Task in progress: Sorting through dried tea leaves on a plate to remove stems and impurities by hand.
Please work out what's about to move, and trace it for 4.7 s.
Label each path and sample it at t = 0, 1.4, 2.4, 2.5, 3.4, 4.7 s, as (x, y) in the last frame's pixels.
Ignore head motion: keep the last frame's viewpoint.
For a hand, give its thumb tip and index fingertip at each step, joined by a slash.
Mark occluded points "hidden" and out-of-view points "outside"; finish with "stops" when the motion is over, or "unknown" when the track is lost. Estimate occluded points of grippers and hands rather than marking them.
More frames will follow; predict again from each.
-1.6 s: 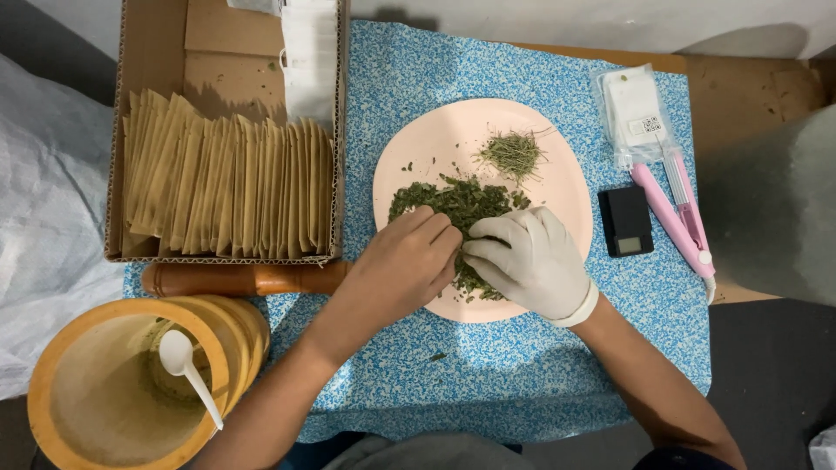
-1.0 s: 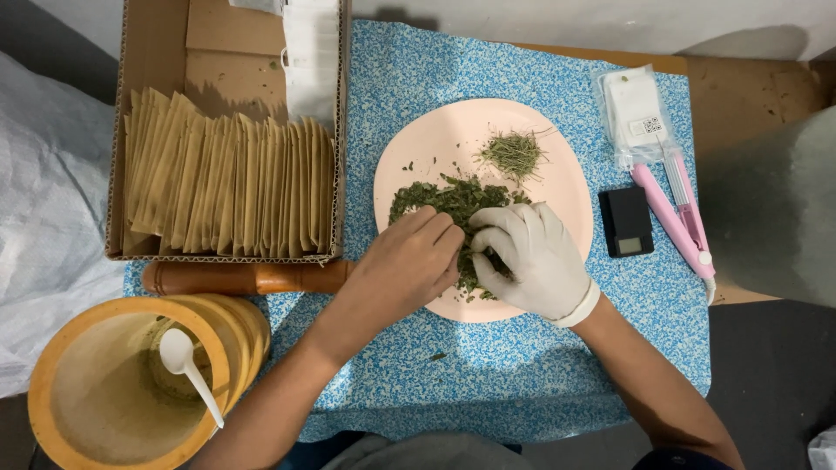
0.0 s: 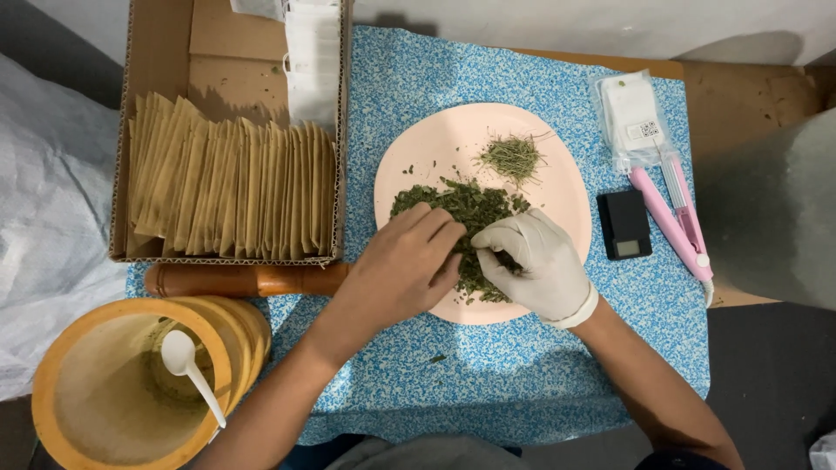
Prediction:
left hand: (458, 253)/(457, 242) (473, 251)/(479, 255) (472, 253)/(466, 230) (469, 250)/(465, 225) (424, 245)/(444, 236) (470, 252)/(477, 242)
right hand: (482, 243)/(477, 243) (496, 244)/(487, 237) (483, 248)/(478, 244) (483, 242)/(480, 237) (502, 208)/(498, 202) (485, 248)/(484, 240)

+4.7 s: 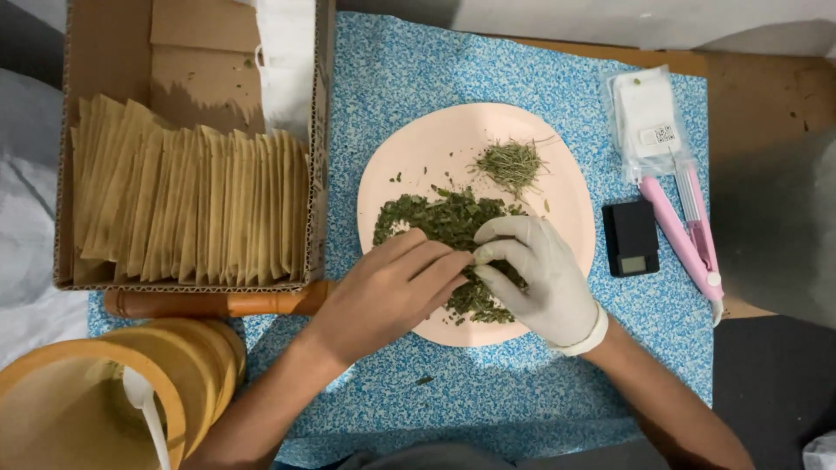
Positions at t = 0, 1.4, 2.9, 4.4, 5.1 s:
left hand: (458, 276)/(466, 267) (462, 269)/(461, 268) (468, 272)/(473, 276) (432, 273)/(439, 261) (446, 265)/(455, 263)

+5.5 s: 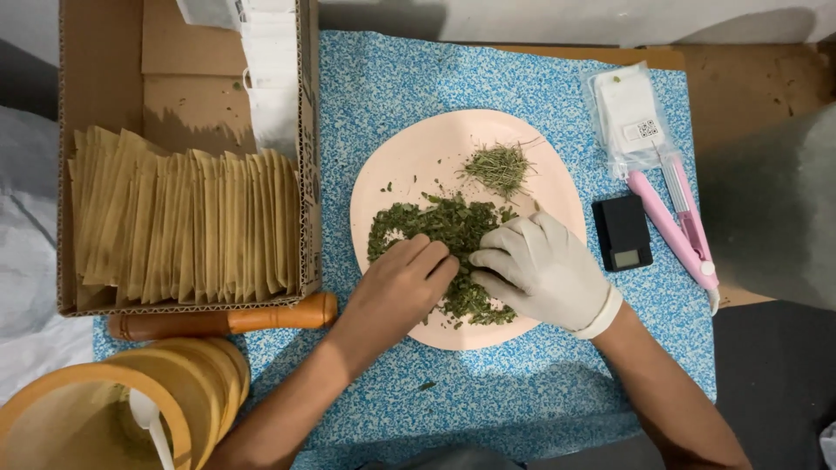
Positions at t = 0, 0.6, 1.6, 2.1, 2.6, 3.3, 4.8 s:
left hand: (444, 270)/(448, 268) (452, 270)/(447, 271) (442, 261)/(454, 257) (427, 244)/(435, 232) (431, 243)/(437, 231) (439, 254)/(447, 248) (478, 294)/(473, 259)
right hand: (473, 271)/(477, 259) (470, 263)/(470, 255) (525, 170)/(536, 172) (459, 213)/(458, 206) (453, 223)/(451, 221) (459, 248)/(453, 232) (503, 230)/(508, 223)

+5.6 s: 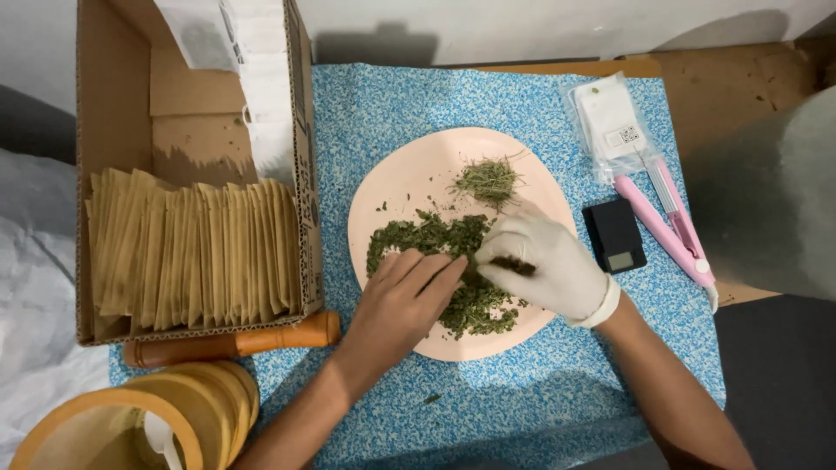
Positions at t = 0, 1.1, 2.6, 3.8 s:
left hand: (459, 283)/(466, 267) (462, 282)/(469, 267) (451, 267)/(453, 294) (451, 286)/(466, 274)
right hand: (479, 265)/(479, 260) (467, 274)/(469, 270) (473, 274)/(477, 273) (522, 179)/(518, 170)

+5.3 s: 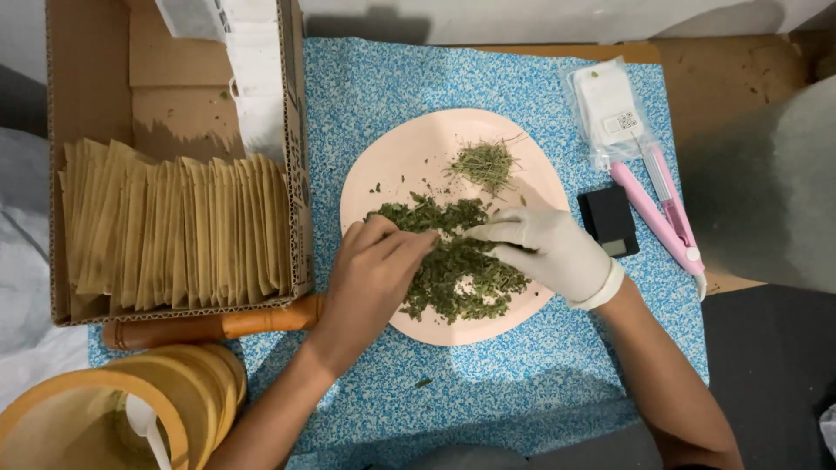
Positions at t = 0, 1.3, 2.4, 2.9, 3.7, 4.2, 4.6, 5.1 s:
left hand: (430, 250)/(439, 238) (424, 258)/(431, 253) (432, 259)/(435, 246) (429, 261)/(449, 261) (427, 266)/(436, 274) (430, 264)/(439, 258) (443, 267)/(440, 267) (434, 257)/(439, 256)
right hand: (485, 243)/(470, 230) (462, 256)/(464, 243) (454, 259)/(448, 244) (463, 245)/(459, 236) (449, 252)/(452, 240) (454, 259)/(454, 242) (452, 262)/(449, 248) (458, 254)/(455, 232)

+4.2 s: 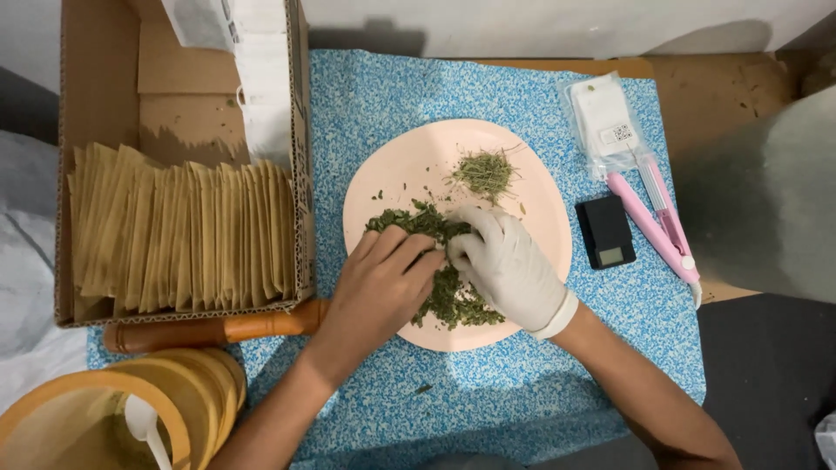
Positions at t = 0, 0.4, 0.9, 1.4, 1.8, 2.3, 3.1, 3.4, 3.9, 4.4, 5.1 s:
left hand: (431, 269)/(440, 263) (444, 272)/(441, 271) (436, 261)/(440, 261) (446, 266)/(447, 267) (433, 256)/(441, 245) (423, 257)/(427, 244) (418, 255)/(440, 231) (410, 258)/(425, 245) (418, 275)/(421, 277) (421, 271)/(415, 284) (446, 273)/(433, 281)
right hand: (453, 265)/(454, 248) (451, 268)/(449, 254) (458, 259)/(455, 238) (453, 266)/(454, 257) (485, 207)/(486, 217) (504, 205)/(496, 207) (487, 242)/(458, 228) (440, 296)/(445, 269) (457, 264)/(461, 258) (454, 262)/(453, 255) (446, 275)/(449, 271)

